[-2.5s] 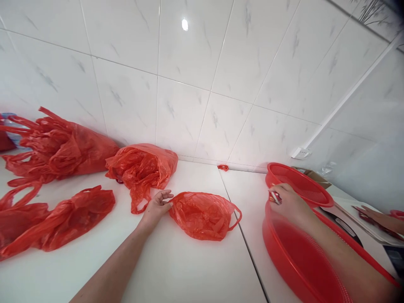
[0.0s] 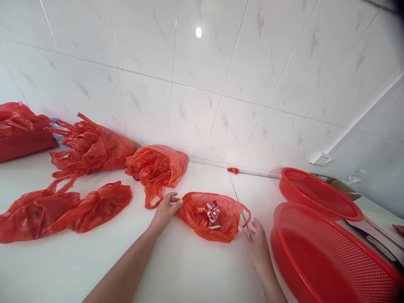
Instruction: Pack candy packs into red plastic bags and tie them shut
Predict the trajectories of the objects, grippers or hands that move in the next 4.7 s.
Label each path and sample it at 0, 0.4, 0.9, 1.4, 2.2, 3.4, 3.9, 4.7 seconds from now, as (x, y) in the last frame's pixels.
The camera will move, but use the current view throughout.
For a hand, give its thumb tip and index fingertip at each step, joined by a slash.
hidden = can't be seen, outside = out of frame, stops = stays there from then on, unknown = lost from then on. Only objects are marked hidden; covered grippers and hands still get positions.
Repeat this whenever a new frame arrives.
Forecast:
red plastic bag: (211, 217) (216, 212) (221, 221) (208, 217) (212, 211) (200, 213) (205, 216) (204, 215)
left hand: (182, 199)/(178, 194) (185, 187)/(178, 178) (183, 160)/(177, 146) (166, 217)/(158, 183) (190, 185)/(195, 185) (193, 190)/(189, 195) (209, 203)/(205, 188) (201, 191)/(204, 191)
right hand: (241, 224)/(254, 217) (254, 202)/(250, 207) (285, 185)/(279, 185) (259, 223)/(263, 198) (243, 184)/(234, 190) (208, 191)/(200, 191) (209, 190)/(206, 199) (205, 197)/(202, 188)

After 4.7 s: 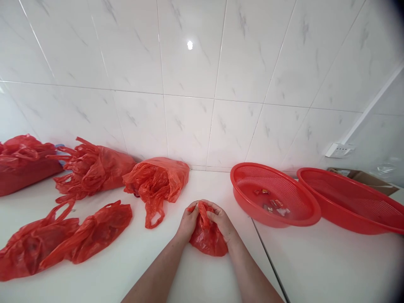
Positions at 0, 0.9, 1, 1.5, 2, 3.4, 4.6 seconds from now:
red plastic bag: (208, 233) (208, 231) (209, 230) (206, 221) (204, 219) (98, 209) (74, 214)
left hand: (202, 205)/(206, 204) (205, 209)/(208, 207) (204, 208)/(207, 206) (182, 199)/(189, 200) (172, 200)/(181, 200) (84, 202)/(76, 200) (191, 248)/(197, 251)
right hand: (207, 212)/(203, 201) (213, 212)/(211, 204) (212, 212)/(211, 205) (228, 205)/(231, 203) (231, 205)/(237, 205) (221, 205)/(218, 205) (194, 222)/(194, 203)

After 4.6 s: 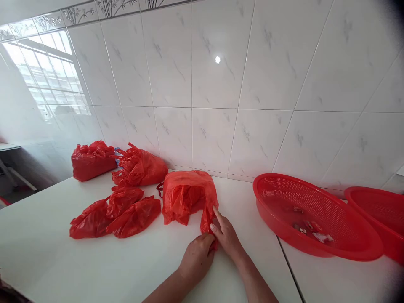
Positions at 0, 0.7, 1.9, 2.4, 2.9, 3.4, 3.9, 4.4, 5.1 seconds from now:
red plastic bag: (209, 221) (184, 197) (219, 212) (226, 233) (231, 237) (226, 224) (221, 230) (215, 220) (224, 238)
left hand: (208, 249)/(214, 253) (184, 214)/(186, 215) (196, 218)/(203, 215) (227, 258)/(231, 253) (217, 241)/(217, 223) (204, 226)/(206, 230) (221, 241)/(214, 219) (185, 212)/(183, 211) (202, 223)/(203, 229)
right hand: (213, 224)/(213, 207) (205, 235)/(204, 213) (246, 214)/(228, 213) (229, 233)/(227, 221) (239, 225)/(237, 229) (247, 224)/(248, 234) (227, 236)/(237, 241) (253, 228)/(265, 235) (247, 232)/(252, 228)

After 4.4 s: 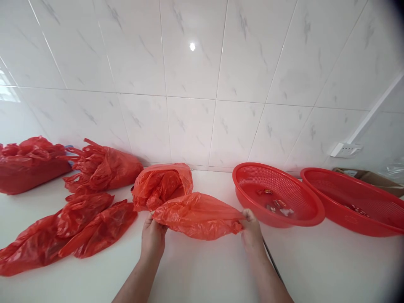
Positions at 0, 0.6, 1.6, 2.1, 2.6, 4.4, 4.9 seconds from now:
red plastic bag: (199, 216) (208, 233) (211, 247) (218, 243) (212, 231) (214, 240) (214, 241)
left hand: (165, 214)/(164, 213) (185, 222)/(187, 227) (220, 271)/(232, 273) (183, 240)/(202, 223) (192, 223)/(190, 210) (182, 216)/(180, 211) (182, 217)/(180, 211)
right hand: (235, 217)/(245, 221) (230, 222)/(233, 217) unknown

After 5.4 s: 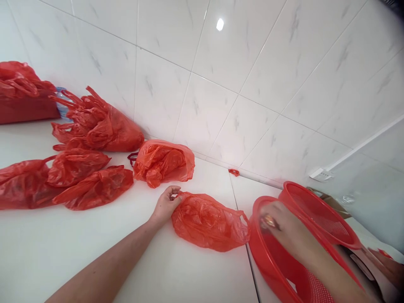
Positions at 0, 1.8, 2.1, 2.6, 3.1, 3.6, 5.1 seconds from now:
red plastic bag: (208, 222) (209, 223) (208, 223) (204, 224) (209, 223) (210, 224) (240, 229)
red and gold candy packs: (270, 221) (201, 218) (201, 218) (201, 218) (201, 218) (201, 218) hidden
white and red candy packs: hidden hidden (274, 222) (208, 217) (208, 217) (208, 217) hidden
left hand: (183, 197)/(181, 189) (183, 196)/(181, 191) (183, 196)/(181, 192) (183, 196)/(181, 192) (183, 196)/(182, 191) (177, 193)/(179, 186) (193, 182)/(191, 184)

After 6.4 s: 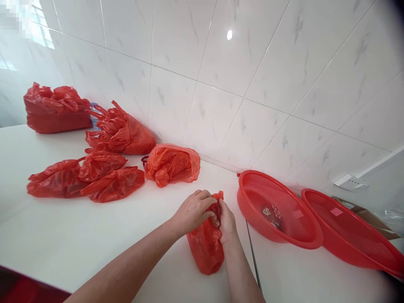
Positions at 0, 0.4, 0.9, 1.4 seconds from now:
left hand: (212, 212)/(218, 208) (207, 207)/(208, 211) (210, 207)/(205, 212) (208, 204)/(203, 208)
right hand: (219, 199)/(217, 211) (222, 202)/(211, 201) (215, 216)/(214, 216) (219, 209)/(214, 212)

